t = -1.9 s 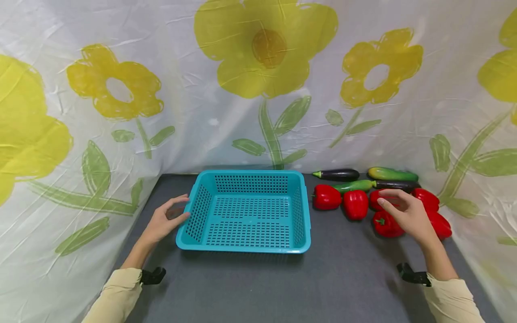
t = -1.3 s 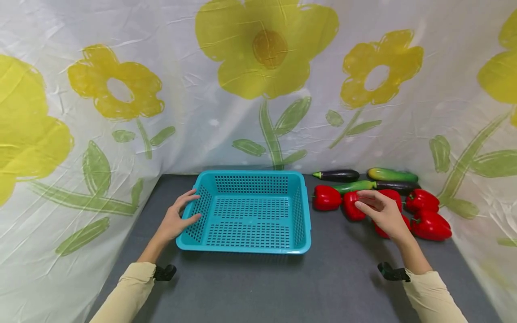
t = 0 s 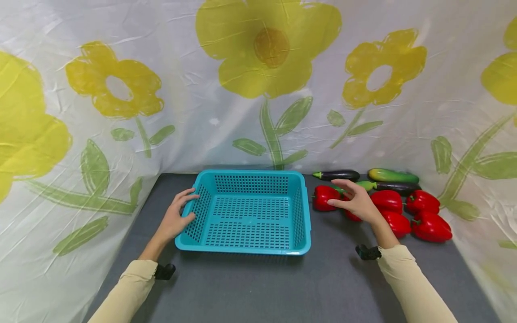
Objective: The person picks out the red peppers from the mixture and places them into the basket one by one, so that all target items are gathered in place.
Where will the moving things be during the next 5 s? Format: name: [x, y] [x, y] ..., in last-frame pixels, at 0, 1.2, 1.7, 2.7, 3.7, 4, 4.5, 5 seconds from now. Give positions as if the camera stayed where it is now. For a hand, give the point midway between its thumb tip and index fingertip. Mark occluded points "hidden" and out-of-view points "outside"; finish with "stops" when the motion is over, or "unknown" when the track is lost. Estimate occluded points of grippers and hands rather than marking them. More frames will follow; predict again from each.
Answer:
red bell pepper: [326, 198] [326, 198] [326, 198] [325, 196] [336, 190] [338, 188] [337, 197] [339, 194]
right hand: [322, 190] [312, 192] [312, 194] [313, 190] [331, 181] [331, 183] [332, 189] [333, 188]

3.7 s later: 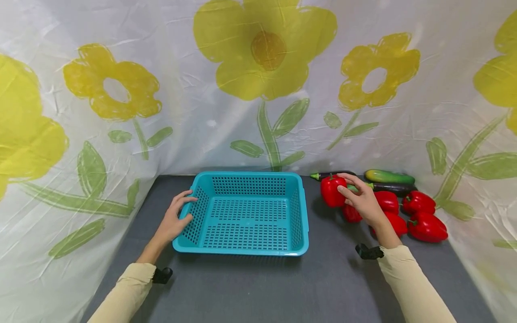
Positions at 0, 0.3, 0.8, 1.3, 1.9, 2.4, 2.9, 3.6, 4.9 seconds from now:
red bell pepper: [334, 191] [335, 189] [335, 197] [336, 195] [320, 191] [300, 187] [285, 185] [269, 180] [237, 190]
right hand: [328, 182] [328, 184] [329, 190] [330, 189] [313, 185] [295, 180] [280, 178] [263, 173] [231, 182]

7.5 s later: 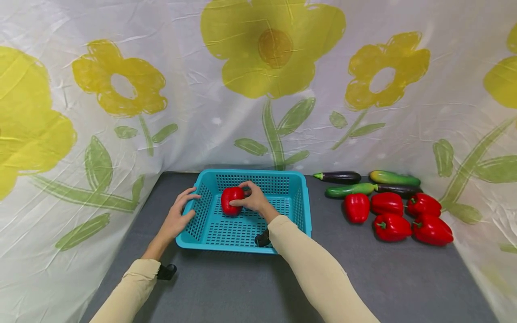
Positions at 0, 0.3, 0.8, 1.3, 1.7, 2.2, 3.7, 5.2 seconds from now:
right hand: [227, 194] [227, 194] [231, 189] [245, 184] [259, 182] [278, 183] [345, 191] [348, 195]

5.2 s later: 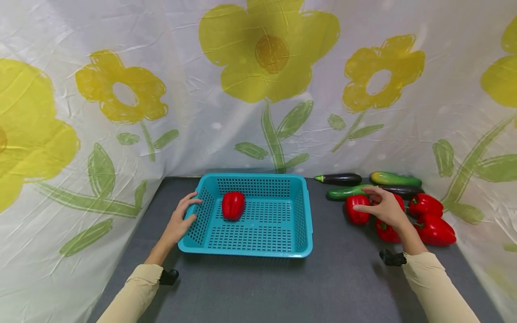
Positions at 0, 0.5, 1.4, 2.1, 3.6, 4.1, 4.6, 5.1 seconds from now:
red bell pepper: [357, 209] [357, 209] [357, 210] [358, 211] [353, 201] [350, 201] [340, 196] [334, 191]
right hand: [348, 197] [345, 199] [344, 201] [346, 203] [349, 197] [343, 194] [332, 189] [328, 184]

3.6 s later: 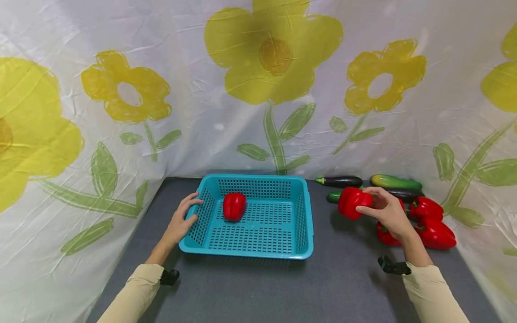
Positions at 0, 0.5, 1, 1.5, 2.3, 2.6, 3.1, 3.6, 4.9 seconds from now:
red bell pepper: [354, 203] [351, 202] [341, 198] [335, 192] [314, 191] [304, 188] [288, 186] [279, 187] [260, 191]
right hand: [350, 199] [344, 196] [333, 190] [329, 185] [309, 183] [298, 181] [283, 177] [274, 179] [253, 182]

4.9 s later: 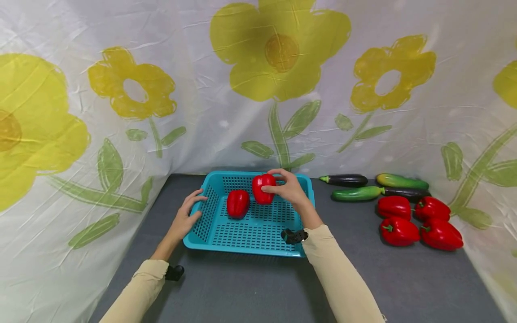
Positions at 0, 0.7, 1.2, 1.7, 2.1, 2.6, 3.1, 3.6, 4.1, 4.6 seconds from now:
red bell pepper: [264, 188] [262, 195] [262, 199] [261, 202] stops
right hand: [257, 180] [255, 186] [255, 190] [255, 193] [254, 195] [254, 194] [258, 188] [265, 182] [273, 182] [285, 186]

